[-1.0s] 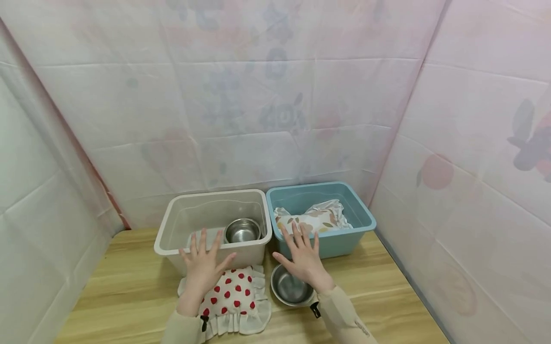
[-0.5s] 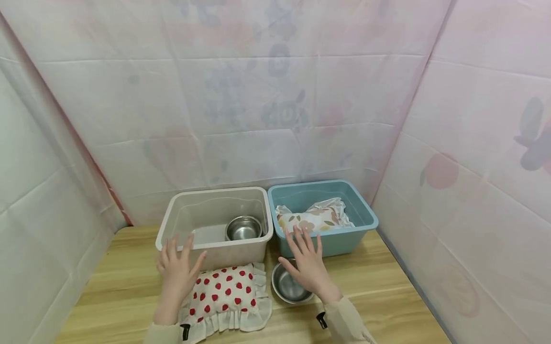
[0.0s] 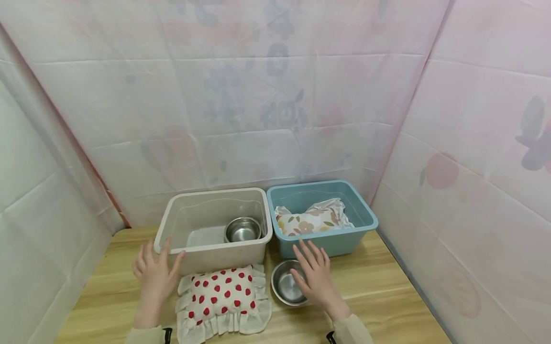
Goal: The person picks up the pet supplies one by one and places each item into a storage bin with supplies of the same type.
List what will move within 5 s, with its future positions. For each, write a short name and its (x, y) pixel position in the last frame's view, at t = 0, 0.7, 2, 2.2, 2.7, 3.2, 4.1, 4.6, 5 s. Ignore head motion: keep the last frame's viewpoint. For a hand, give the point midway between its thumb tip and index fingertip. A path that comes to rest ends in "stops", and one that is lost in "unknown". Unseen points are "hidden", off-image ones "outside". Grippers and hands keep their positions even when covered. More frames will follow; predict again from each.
left hand: (178, 247) (166, 243) stops
right hand: (299, 261) (307, 272) (312, 278) (312, 278) (313, 279) (312, 278) (313, 280) (312, 277) (310, 274)

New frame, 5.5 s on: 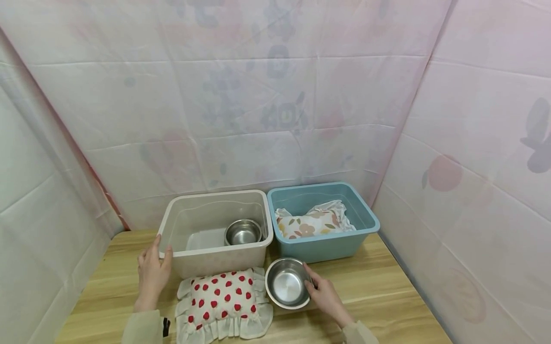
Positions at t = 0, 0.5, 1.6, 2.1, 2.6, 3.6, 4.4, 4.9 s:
stainless steel pet bowl: (288, 284) (287, 287) (280, 283) (278, 278) (277, 274) (272, 264) (264, 250) (258, 244)
right hand: (309, 275) (308, 276) (300, 269) (298, 263) (295, 259) (293, 250) (284, 235) (279, 230)

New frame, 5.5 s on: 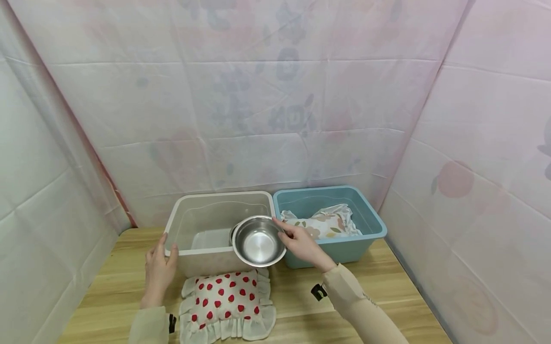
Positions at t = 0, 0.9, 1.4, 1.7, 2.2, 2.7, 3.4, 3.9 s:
stainless steel pet bowl: (259, 242) (254, 234) (252, 228) (249, 224) (246, 222) (245, 217) (241, 214) (238, 212)
right hand: (280, 227) (272, 219) (270, 214) (268, 210) (265, 207) (262, 204) (258, 201) (255, 199)

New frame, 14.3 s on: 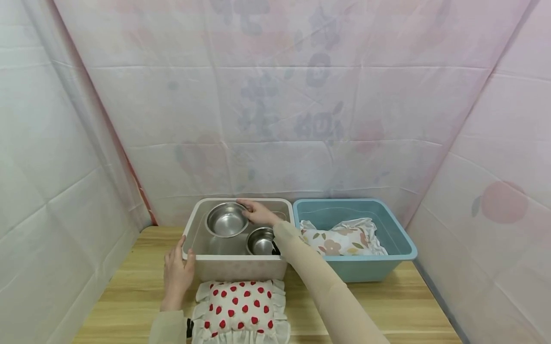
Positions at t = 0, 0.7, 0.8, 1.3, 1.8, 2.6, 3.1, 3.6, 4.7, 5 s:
stainless steel pet bowl: (227, 220) (224, 230) (224, 230) (223, 231) (224, 232) (225, 237) (226, 240) (229, 244) stops
right hand: (242, 208) (239, 217) (238, 218) (238, 220) (238, 221) (240, 227) (241, 231) (240, 235) stops

